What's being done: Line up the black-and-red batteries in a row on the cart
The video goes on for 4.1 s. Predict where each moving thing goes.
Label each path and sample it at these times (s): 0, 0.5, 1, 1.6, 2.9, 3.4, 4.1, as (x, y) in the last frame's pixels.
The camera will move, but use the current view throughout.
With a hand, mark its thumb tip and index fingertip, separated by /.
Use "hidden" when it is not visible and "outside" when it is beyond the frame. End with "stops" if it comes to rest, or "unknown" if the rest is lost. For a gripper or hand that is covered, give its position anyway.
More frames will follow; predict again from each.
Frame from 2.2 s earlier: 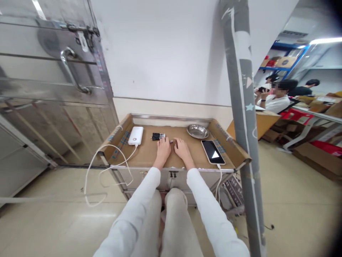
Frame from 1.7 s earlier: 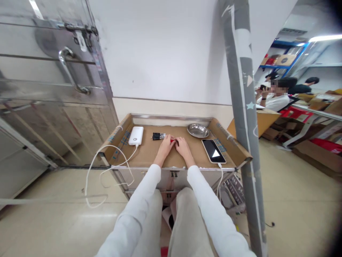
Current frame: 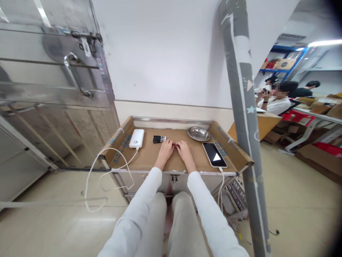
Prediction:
black pen: (159, 142) (159, 142) (159, 142) (159, 141) (170, 142) stops
left hand: (174, 145)/(174, 146) (171, 144)/(170, 144) (169, 146)/(170, 144) (171, 141)/(172, 141) (171, 143)/(171, 142) (172, 140)/(172, 138) (166, 138)/(168, 137)
right hand: (177, 146)/(175, 146) (180, 146)/(177, 146) (180, 146)/(177, 144) (179, 146)/(176, 142) (178, 146)/(175, 137) (177, 146)/(174, 138) (177, 145)/(174, 143)

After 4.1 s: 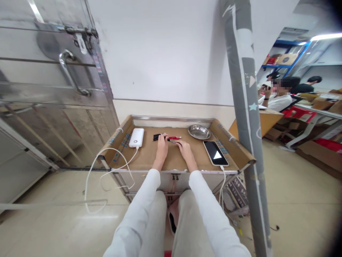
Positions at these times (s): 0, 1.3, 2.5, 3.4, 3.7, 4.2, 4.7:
black pen: (159, 138) (159, 138) (160, 138) (172, 140) (171, 141) (173, 143) (174, 142)
left hand: (166, 137)/(168, 136) (176, 146)/(177, 146) (159, 142)/(159, 142) (169, 139)/(169, 136) (165, 138)/(165, 135) (171, 145)/(172, 145) (172, 145)/(173, 145)

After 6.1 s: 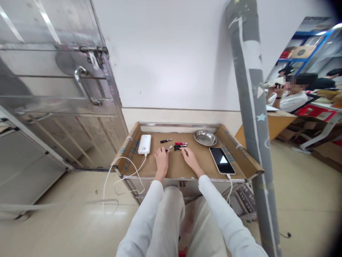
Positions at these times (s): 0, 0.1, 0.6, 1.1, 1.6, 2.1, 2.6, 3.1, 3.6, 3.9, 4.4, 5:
black pen: (167, 150) (175, 152) (181, 148) (174, 152) (181, 151) stops
black pen: (166, 141) (166, 141) (166, 141) (166, 141) (166, 141) (166, 141) (166, 141) (166, 141) (166, 141) (166, 141) (166, 144) (181, 150)
left hand: (168, 152)/(167, 151) (176, 154)/(175, 152) (178, 149)/(177, 144) (171, 152)/(171, 149) (176, 152)/(178, 152) (182, 155)/(183, 156) (176, 157)/(180, 155) (177, 154)/(180, 153) (177, 153)/(177, 153) (176, 150)/(176, 151) (163, 147)/(163, 146) (182, 151)/(181, 147)
right hand: (183, 150)/(179, 149) (182, 150)/(179, 150) (187, 151)/(185, 150) (186, 151)/(185, 150) (191, 149)/(191, 148) (187, 150)/(187, 149) (185, 155)/(181, 152) (186, 154)/(182, 152) (187, 154)/(183, 153) (186, 154)/(182, 152) (184, 153)/(181, 151) (190, 151)/(187, 150)

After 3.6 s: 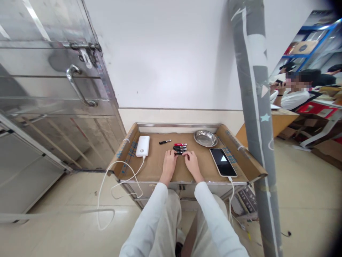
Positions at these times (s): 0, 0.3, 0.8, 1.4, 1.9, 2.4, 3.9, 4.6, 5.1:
black pen: (165, 142) (165, 142) (165, 145) (181, 152) (178, 154) stops
left hand: (176, 155)/(177, 155) (175, 152)/(176, 152) (162, 149)/(162, 148) (181, 153)/(180, 149) (172, 153)/(171, 151) (177, 157)/(179, 155) (166, 156)/(167, 150) (177, 160)/(180, 158) (175, 154)/(177, 153)
right hand: (187, 156)/(182, 155) (186, 156)/(181, 154) (184, 155)/(180, 153) (190, 153)/(187, 152) (189, 154)/(188, 151) (188, 155)/(184, 151) (191, 158)/(192, 152) (186, 158)/(182, 154) (185, 153)/(181, 152)

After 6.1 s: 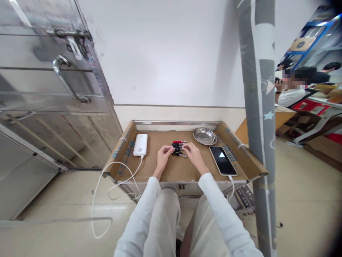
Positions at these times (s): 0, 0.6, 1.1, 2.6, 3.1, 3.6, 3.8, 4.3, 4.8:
black pen: (178, 154) (177, 154) (180, 154) (163, 150) stops
left hand: (173, 149)/(173, 148) (173, 149)/(172, 149) (179, 155)/(180, 154) (175, 154)/(178, 151) (178, 154)/(179, 154) (176, 152)/(179, 151) (176, 152)/(178, 151) (178, 152)/(178, 151) (180, 154)/(180, 148)
right hand: (184, 148)/(182, 148) (181, 152)/(179, 151) (184, 156)/(181, 154) (184, 154)/(183, 153) stops

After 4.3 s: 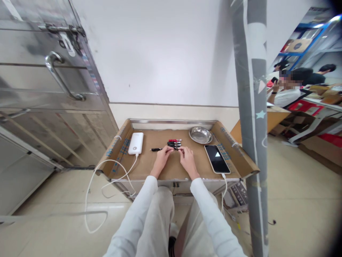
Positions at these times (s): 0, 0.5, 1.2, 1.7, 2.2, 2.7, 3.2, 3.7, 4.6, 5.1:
black pen: (174, 146) (174, 146) (174, 146) (174, 146) (174, 146) (175, 145) (175, 145) (175, 145) (175, 147) (163, 148)
black pen: (174, 148) (174, 149) (173, 149) (161, 151) (159, 146) stops
left hand: (172, 150)/(173, 150) (175, 152)/(175, 147) (173, 151)/(174, 150) (164, 151)/(163, 151) (165, 149)/(165, 145) (174, 148)/(174, 149) (174, 149)/(174, 150) (174, 149)/(176, 150) (174, 151)/(175, 149) (165, 150)/(165, 148)
right hand: (181, 151)/(179, 150) (180, 151)/(177, 149) (180, 153)/(176, 147) (181, 152)/(177, 145) (181, 150)/(177, 146) (180, 149)/(178, 148) (182, 149)/(180, 149) (180, 149)/(178, 149) (184, 147)/(182, 148) (178, 150)/(174, 143)

